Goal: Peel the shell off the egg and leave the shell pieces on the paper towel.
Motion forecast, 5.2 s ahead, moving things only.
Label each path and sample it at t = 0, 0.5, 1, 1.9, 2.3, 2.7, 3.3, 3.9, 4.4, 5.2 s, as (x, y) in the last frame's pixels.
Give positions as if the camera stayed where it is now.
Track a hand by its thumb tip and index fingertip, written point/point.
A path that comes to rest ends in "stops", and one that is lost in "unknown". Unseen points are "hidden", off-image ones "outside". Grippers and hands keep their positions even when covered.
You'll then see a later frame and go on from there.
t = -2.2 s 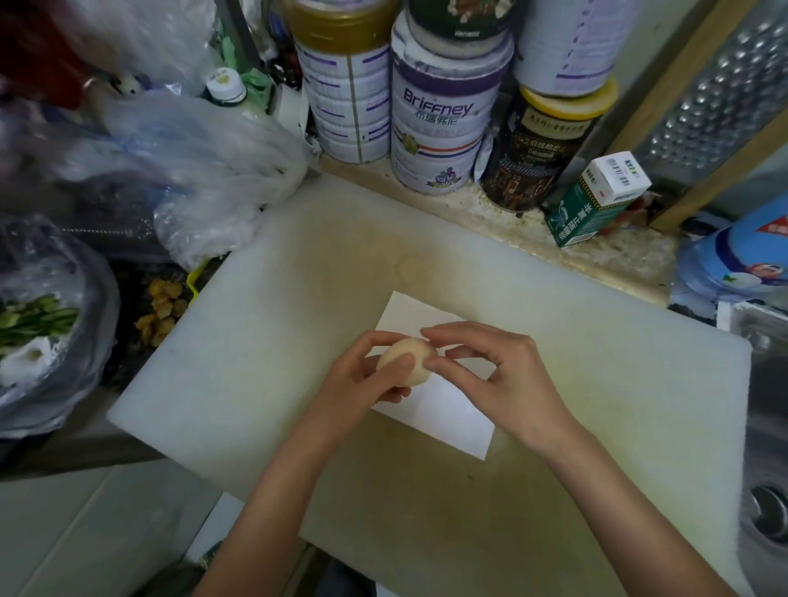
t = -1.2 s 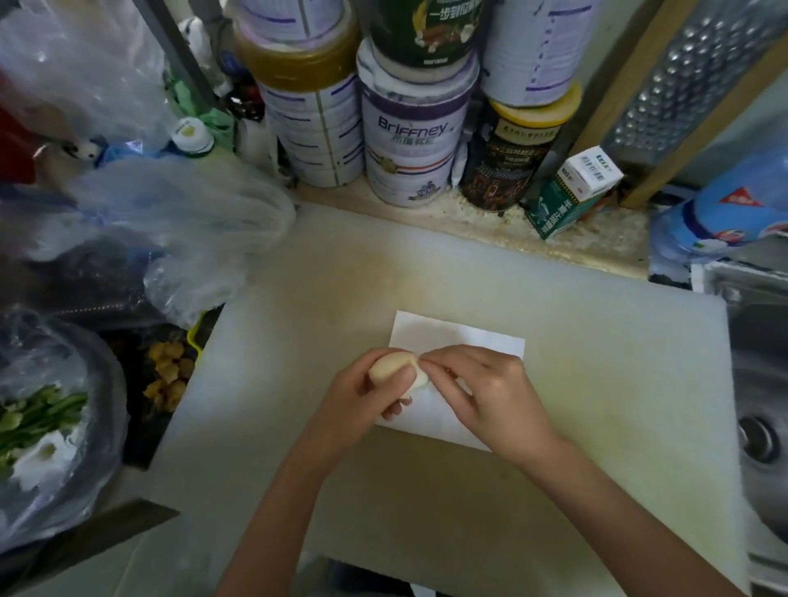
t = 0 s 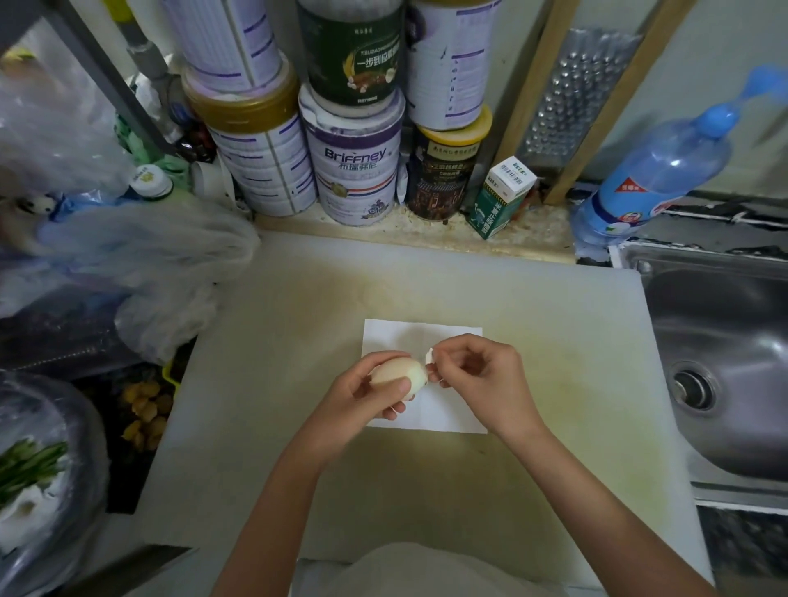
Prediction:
boiled egg: (399, 375) (387, 372) (397, 362) (397, 369) (395, 367) (399, 366) (399, 369) (394, 363) (397, 359) (401, 354)
left hand: (409, 384)/(413, 360) (401, 382)/(399, 354) (413, 375)/(409, 347) (413, 375)/(405, 353) (406, 374)/(400, 348) (422, 378)/(410, 345) (417, 379)/(406, 352) (411, 378)/(400, 350) (411, 373)/(400, 342) (419, 374)/(406, 331)
right hand: (438, 357)/(433, 360) (426, 366)/(428, 370) (415, 357)/(411, 347) (432, 346)/(429, 354) (413, 355)/(404, 341) (417, 351)/(412, 348) (439, 346)/(429, 354) (406, 353)/(400, 347) (423, 347)/(417, 351) (429, 345)/(423, 350)

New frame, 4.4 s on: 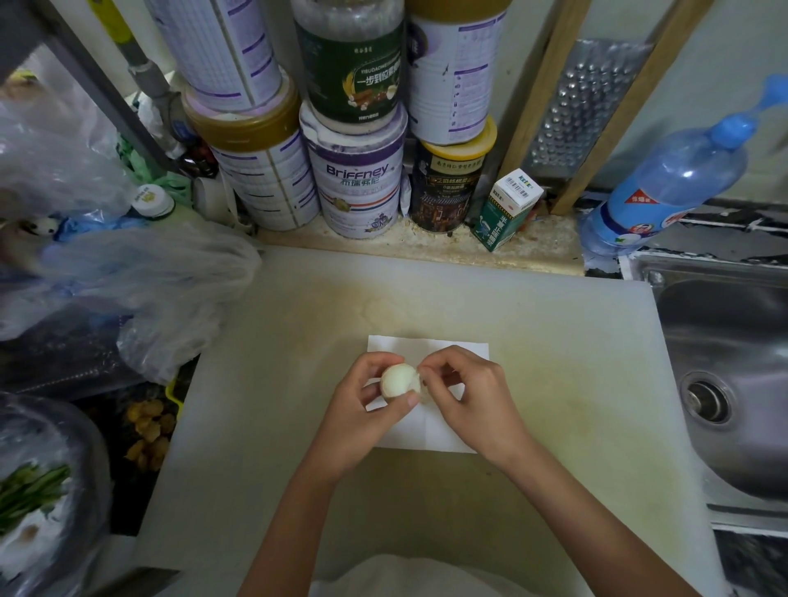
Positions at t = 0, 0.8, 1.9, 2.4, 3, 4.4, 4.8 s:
left hand: (415, 396)/(403, 364) (423, 398)/(409, 352) (403, 398)/(391, 366) (403, 400)/(394, 373) (405, 403)/(395, 372) (438, 379)/(413, 343) (428, 377)/(414, 345)
right hand: (427, 369)/(421, 373) (433, 368)/(427, 374) (442, 389)/(431, 380) (447, 400)/(450, 372) (465, 396)/(451, 396) (417, 361)/(416, 354) (427, 357)/(421, 360)

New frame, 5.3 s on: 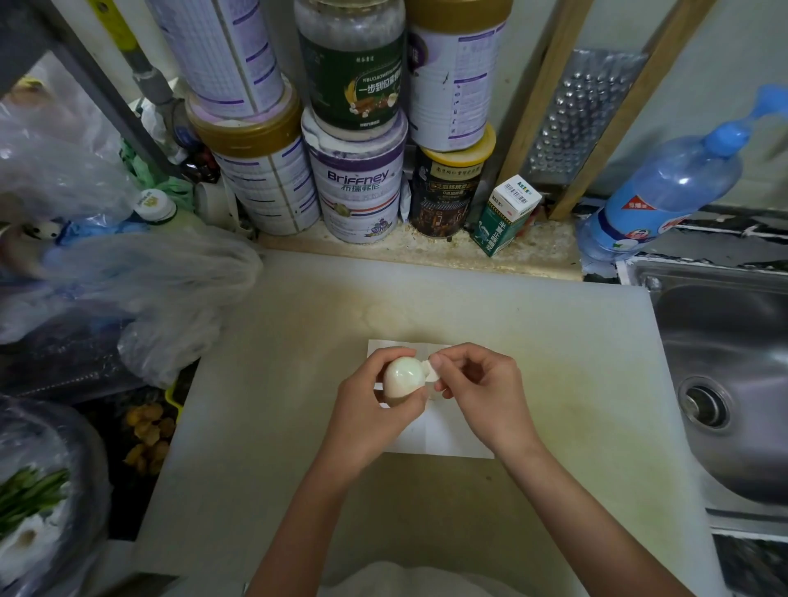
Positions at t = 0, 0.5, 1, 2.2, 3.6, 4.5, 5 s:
left hand: (425, 390)/(417, 354) (409, 394)/(401, 359) (395, 392)/(391, 357) (419, 391)/(408, 352) (422, 390)/(401, 352) (409, 392)/(411, 352) (412, 395)/(412, 358)
right hand: (434, 358)/(430, 365) (434, 376)/(435, 386) (411, 373)/(406, 365) (431, 369)/(423, 371) (404, 378)/(416, 375) (437, 356)/(435, 358) (436, 362)/(436, 363)

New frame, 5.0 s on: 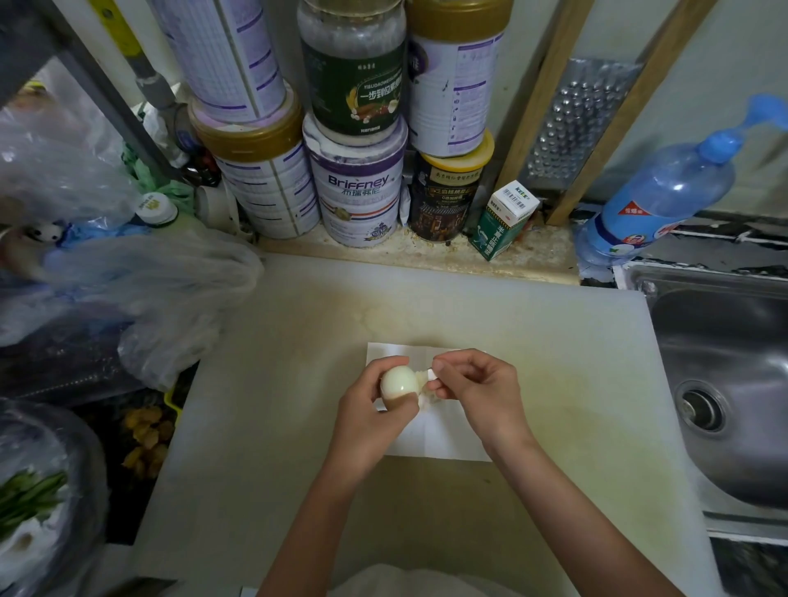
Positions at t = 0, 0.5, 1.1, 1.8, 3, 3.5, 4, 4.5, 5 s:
left hand: (412, 398)/(412, 361) (399, 402)/(399, 368) (400, 398)/(406, 369) (418, 394)/(406, 355) (425, 389)/(423, 362) (417, 400)/(405, 367) (397, 383)/(387, 358) (424, 407)/(397, 366) (422, 400)/(402, 364)
right hand: (435, 365)/(435, 366) (443, 378)/(437, 383) (405, 384)/(404, 371) (402, 385)/(410, 385) (433, 379)/(433, 390) (438, 367)/(443, 379) (426, 373)/(425, 384) (405, 382)/(414, 375) (431, 363)/(431, 377)

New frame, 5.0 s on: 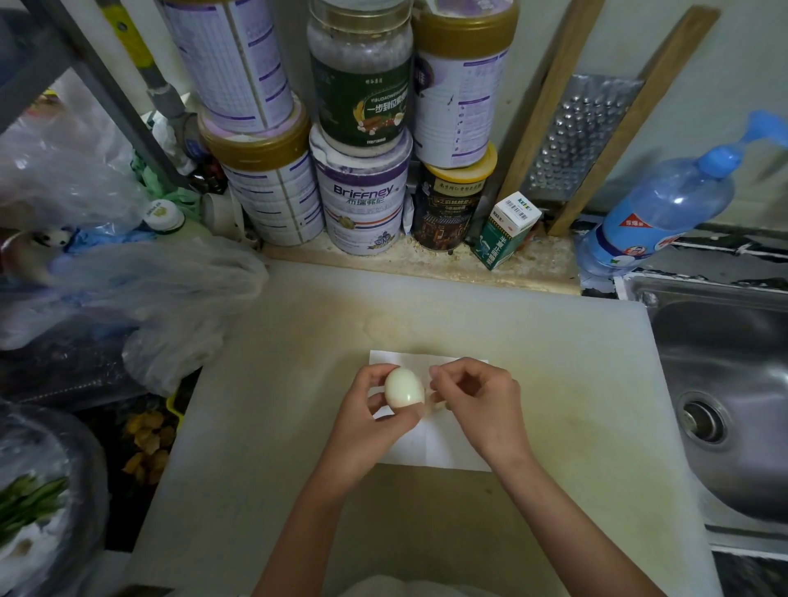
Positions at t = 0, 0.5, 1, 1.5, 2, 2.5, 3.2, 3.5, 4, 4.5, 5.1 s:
left hand: (424, 409)/(405, 372) (416, 412)/(407, 368) (428, 400)/(421, 362) (430, 395)/(421, 364) (419, 407)/(422, 370) (403, 408)/(392, 378) (422, 407)/(417, 373) (425, 404)/(407, 355) (436, 400)/(415, 364) (431, 405)/(413, 371) (432, 403)/(406, 364)
right hand: (434, 372)/(433, 386) (424, 379)/(419, 377) (414, 385)/(413, 387) (435, 378)/(426, 384) (444, 366)/(437, 373) (433, 393)/(426, 395) (411, 387)/(412, 379) (419, 385)/(415, 381) (422, 384)/(423, 389) (438, 379)/(440, 384) (413, 388)/(418, 386)

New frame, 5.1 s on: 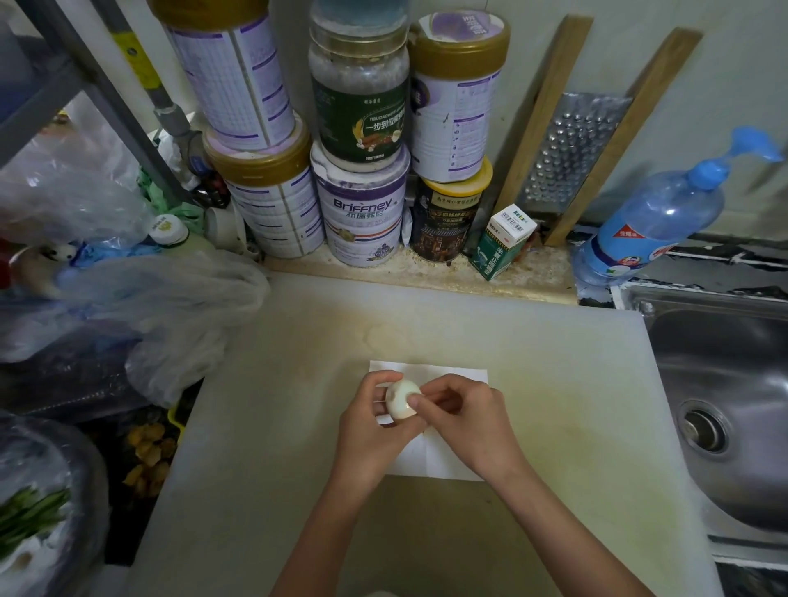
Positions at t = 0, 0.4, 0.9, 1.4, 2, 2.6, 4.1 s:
left hand: (431, 413)/(405, 374) (426, 406)/(402, 372) (429, 409)/(396, 379) (426, 410)/(397, 380) (428, 413)/(396, 383) (429, 417)/(398, 380) (409, 420)/(401, 383)
right hand: (412, 398)/(417, 396) (424, 391)/(415, 394) (417, 392)/(413, 398) (422, 395)/(414, 401) (426, 396)/(419, 397) (428, 398)/(422, 403) (447, 408)/(432, 407)

